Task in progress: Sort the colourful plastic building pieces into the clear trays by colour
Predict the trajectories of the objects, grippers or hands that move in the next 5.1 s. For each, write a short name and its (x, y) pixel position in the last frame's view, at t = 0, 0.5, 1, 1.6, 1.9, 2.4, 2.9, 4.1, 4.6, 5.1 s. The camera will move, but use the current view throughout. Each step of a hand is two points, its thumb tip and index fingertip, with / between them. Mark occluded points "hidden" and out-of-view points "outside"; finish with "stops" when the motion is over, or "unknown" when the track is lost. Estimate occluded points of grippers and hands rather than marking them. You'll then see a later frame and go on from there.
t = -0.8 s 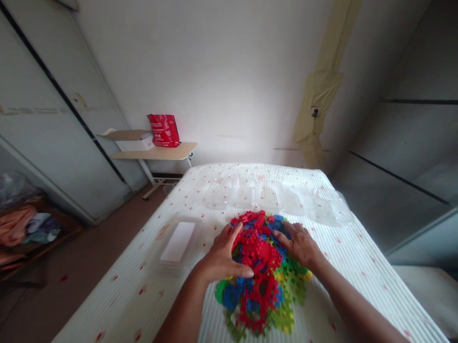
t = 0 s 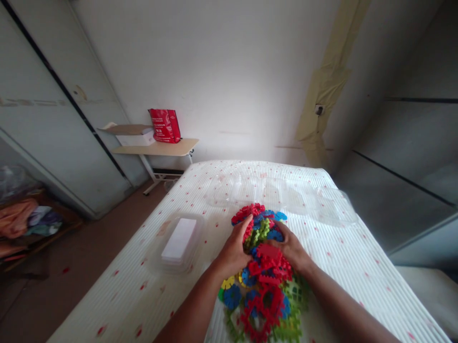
pile of colourful plastic building pieces: (261, 267) (262, 267) (263, 268) (262, 270) (257, 268) (255, 262) (254, 248) (253, 257) stops
left hand: (258, 258)/(250, 216) (260, 247)/(245, 208) (254, 235)/(246, 215) (235, 249)/(232, 220) (237, 291)/(223, 241) outside/(249, 266) (261, 282)/(255, 243) (255, 276)/(255, 259) (240, 290)/(244, 286) (250, 236)/(239, 219)
right hand: (266, 240)/(268, 220) (269, 236)/(268, 213) (258, 219)/(261, 206) (247, 228)/(247, 213) (287, 280)/(275, 229) (286, 301)/(281, 252) (271, 261)/(268, 227) (244, 240)/(236, 217) outside/(305, 304) (277, 283)/(279, 247)

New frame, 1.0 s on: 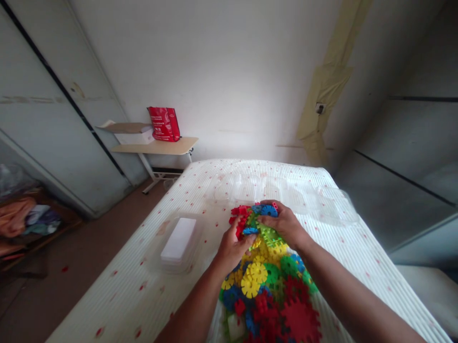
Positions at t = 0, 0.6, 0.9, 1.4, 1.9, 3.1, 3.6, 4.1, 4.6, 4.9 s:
pile of colourful plastic building pieces: (263, 269) (263, 271) (257, 268) (256, 262) (255, 248) (253, 257) (251, 257) stops
left hand: (255, 235)/(246, 214) (235, 249)/(233, 219) (238, 292)/(223, 241) outside/(250, 266) (261, 282)/(255, 243) (256, 277)/(255, 259) (241, 291)/(245, 286) (250, 236)/(240, 218) (256, 240)/(251, 226) (253, 234)/(253, 222)
right hand: (259, 219)/(262, 205) (248, 229)/(247, 212) (289, 281)/(276, 229) (287, 301)/(282, 252) (272, 262)/(268, 227) (244, 240)/(237, 216) outside/(306, 305) (278, 283)/(280, 247) (264, 254)/(268, 228) (265, 246)/(266, 224)

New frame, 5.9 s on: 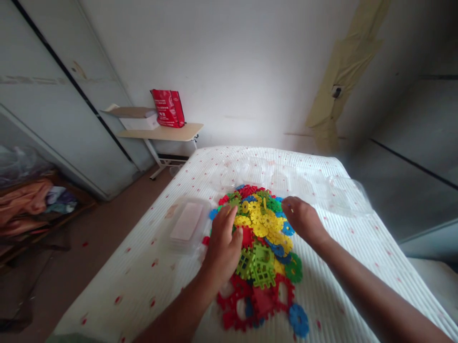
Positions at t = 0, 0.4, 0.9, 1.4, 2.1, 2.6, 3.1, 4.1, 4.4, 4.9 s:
pile of colourful plastic building pieces: (256, 253) (258, 253) (260, 256) (263, 260) (262, 259) (261, 258) (262, 259) (258, 248) (256, 238) (253, 242)
left hand: (237, 227)/(235, 208) (249, 199)/(240, 193) (256, 207)/(251, 198) (255, 209)/(249, 194) (245, 248)/(235, 223) (255, 253)/(252, 223) (244, 261)/(250, 239) (267, 295)/(265, 249) (261, 258)/(254, 230) (240, 236)/(233, 218)
right hand: (283, 204)/(280, 207) (278, 209)/(285, 201) (265, 207)/(266, 206) (252, 195)/(252, 193) (299, 260)/(292, 225) (274, 250)/(265, 222) (262, 239)/(245, 211) (287, 270)/(287, 238) (272, 241)/(266, 238) (261, 222)/(256, 210)

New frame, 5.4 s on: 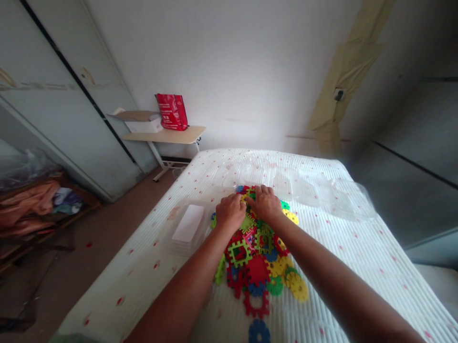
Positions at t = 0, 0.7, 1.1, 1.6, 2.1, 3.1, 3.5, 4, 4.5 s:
pile of colourful plastic building pieces: (255, 248) (258, 251) (257, 251) (256, 255) (259, 256) (261, 260) (260, 265) (264, 261) (257, 259)
left hand: (241, 202)/(242, 198) (250, 190)/(249, 185) (253, 186)/(251, 190) (263, 202)/(261, 215) (258, 200)/(258, 200) (268, 201)/(268, 199) (268, 220)/(267, 225) (252, 273)/(258, 269) (218, 300)/(236, 281)
right hand: (247, 197)/(255, 191) (250, 193)/(252, 187) (245, 198)/(249, 192) (263, 232)/(258, 214) (287, 216)/(288, 210) (270, 213)/(274, 200) (282, 237)/(276, 222) (277, 211)/(274, 210) (252, 191)/(252, 185)

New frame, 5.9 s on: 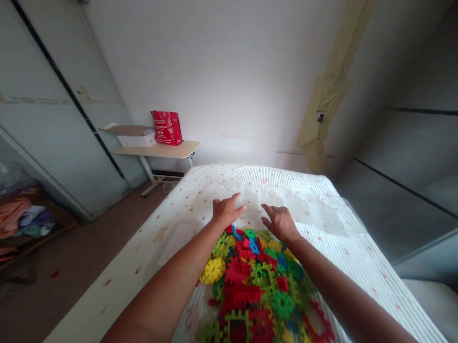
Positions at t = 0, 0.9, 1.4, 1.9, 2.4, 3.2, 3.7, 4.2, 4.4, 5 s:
pile of colourful plastic building pieces: (256, 284) (256, 284) (256, 284) (254, 294) (252, 272) (260, 281) stops
lime green building piece: hidden hidden hidden hidden hidden (319, 273) (323, 274) (330, 267) (336, 272) (336, 272)
left hand: (244, 207)/(239, 195) (242, 227)/(238, 209) outside/(209, 313) outside/(252, 334) (268, 320)/(271, 277) (235, 280)/(240, 266) (235, 275)/(239, 265) (231, 270)/(236, 263) stops
right hand: (264, 217)/(262, 206) (322, 222)/(316, 209) (316, 224)/(314, 226) (310, 319)/(303, 275) (291, 305)/(283, 270) (326, 280)/(319, 265) (322, 283)/(314, 261) (336, 265)/(331, 260) (340, 264)/(339, 259) (316, 291)/(309, 269)

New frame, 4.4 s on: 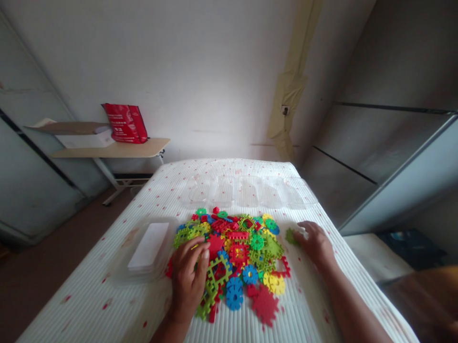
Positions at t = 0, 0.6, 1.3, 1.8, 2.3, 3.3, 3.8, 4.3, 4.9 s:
lime green building piece: (273, 249) (278, 247) (295, 235) (295, 235) (296, 235) (297, 234) hidden hidden hidden
lime green building piece: hidden hidden (271, 242) (271, 242) (271, 242) (273, 239) (289, 228) (296, 234) (295, 235)
right hand: (297, 230)/(297, 226) (278, 254)/(274, 238) (296, 243)/(292, 229) (295, 243)/(291, 229) (299, 243)/(293, 229) (273, 245)/(272, 237) (289, 236)/(288, 222) (300, 241)/(293, 227) (297, 244)/(292, 227)

